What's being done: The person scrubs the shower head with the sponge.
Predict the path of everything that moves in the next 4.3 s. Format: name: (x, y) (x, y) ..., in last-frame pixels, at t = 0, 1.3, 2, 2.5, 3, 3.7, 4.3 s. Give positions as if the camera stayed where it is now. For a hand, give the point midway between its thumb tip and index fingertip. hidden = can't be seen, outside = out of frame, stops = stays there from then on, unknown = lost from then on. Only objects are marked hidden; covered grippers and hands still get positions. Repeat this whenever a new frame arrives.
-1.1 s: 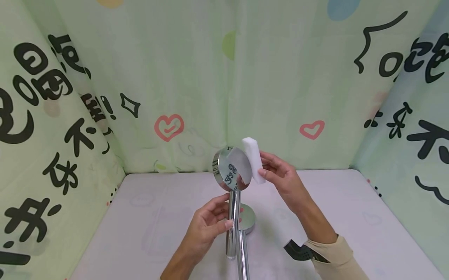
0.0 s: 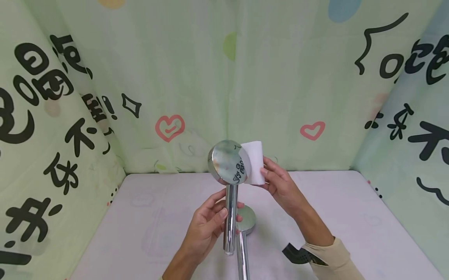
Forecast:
chrome shower head: (231, 184) (243, 203) (246, 204) (243, 202) (241, 199) (244, 205) (244, 207)
left hand: (236, 198) (244, 215) (246, 217) (244, 215) (243, 213) (245, 219) (247, 220)

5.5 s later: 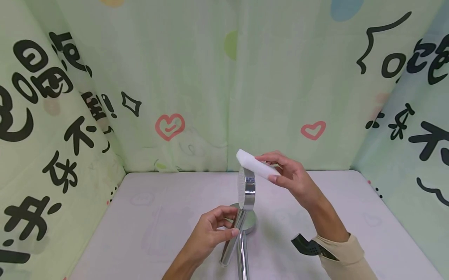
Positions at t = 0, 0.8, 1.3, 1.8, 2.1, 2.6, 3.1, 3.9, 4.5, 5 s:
chrome shower head: (244, 208) (239, 202) (238, 205) (240, 206) (239, 205) (238, 202) (236, 202) (231, 196) stops
white sponge: (257, 165) (255, 172) (254, 169) (254, 165) (255, 163) (255, 164) (255, 168) (252, 174) (245, 180) (244, 180)
left hand: (245, 220) (244, 214) (244, 217) (245, 217) (244, 215) (242, 211) (239, 211) (237, 204) stops
right hand: (268, 167) (266, 176) (264, 173) (265, 170) (264, 167) (263, 168) (264, 172) (261, 179) (257, 186) (254, 184)

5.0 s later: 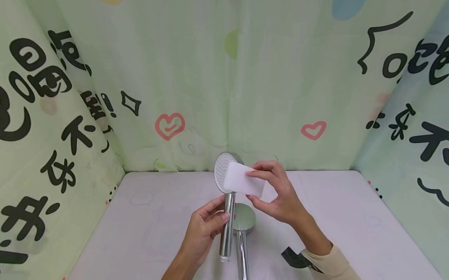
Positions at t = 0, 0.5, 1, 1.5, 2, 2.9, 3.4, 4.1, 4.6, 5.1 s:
white sponge: (244, 180) (244, 175) (248, 170) (251, 165) (247, 173) (239, 180) (239, 181) (243, 177) stops
right hand: (254, 184) (255, 179) (258, 175) (261, 170) (258, 175) (251, 181) (250, 182) (255, 178) stops

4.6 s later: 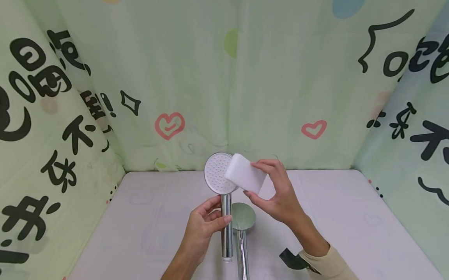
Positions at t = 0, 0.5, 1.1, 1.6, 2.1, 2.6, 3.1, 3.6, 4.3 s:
white sponge: (246, 174) (244, 176) (245, 177) (244, 175) (243, 173) (241, 176) (239, 181) (243, 174) (243, 169)

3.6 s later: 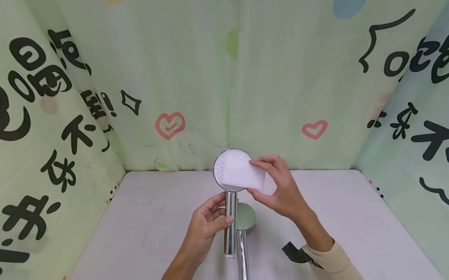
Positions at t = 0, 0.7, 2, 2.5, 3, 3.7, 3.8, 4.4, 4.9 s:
white sponge: (243, 173) (244, 168) (240, 174) (239, 178) (239, 184) (241, 177) (241, 176) (246, 166) (244, 167)
right hand: (256, 177) (256, 172) (252, 177) (252, 181) (252, 186) (253, 180) (254, 178) (258, 170) (257, 171)

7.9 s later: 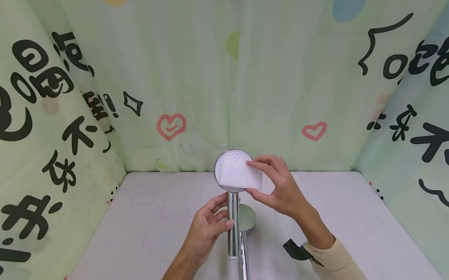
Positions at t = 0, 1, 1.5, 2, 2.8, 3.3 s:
chrome shower head: (233, 194) (235, 194) (233, 192) (229, 192) (227, 186) (225, 183)
white sponge: (241, 175) (243, 170) (241, 174) (238, 179) (231, 190) (231, 193)
left hand: (238, 205) (240, 206) (239, 204) (236, 200) (234, 199) (232, 197)
right hand: (254, 176) (255, 172) (253, 176) (250, 182) (243, 194) (242, 196)

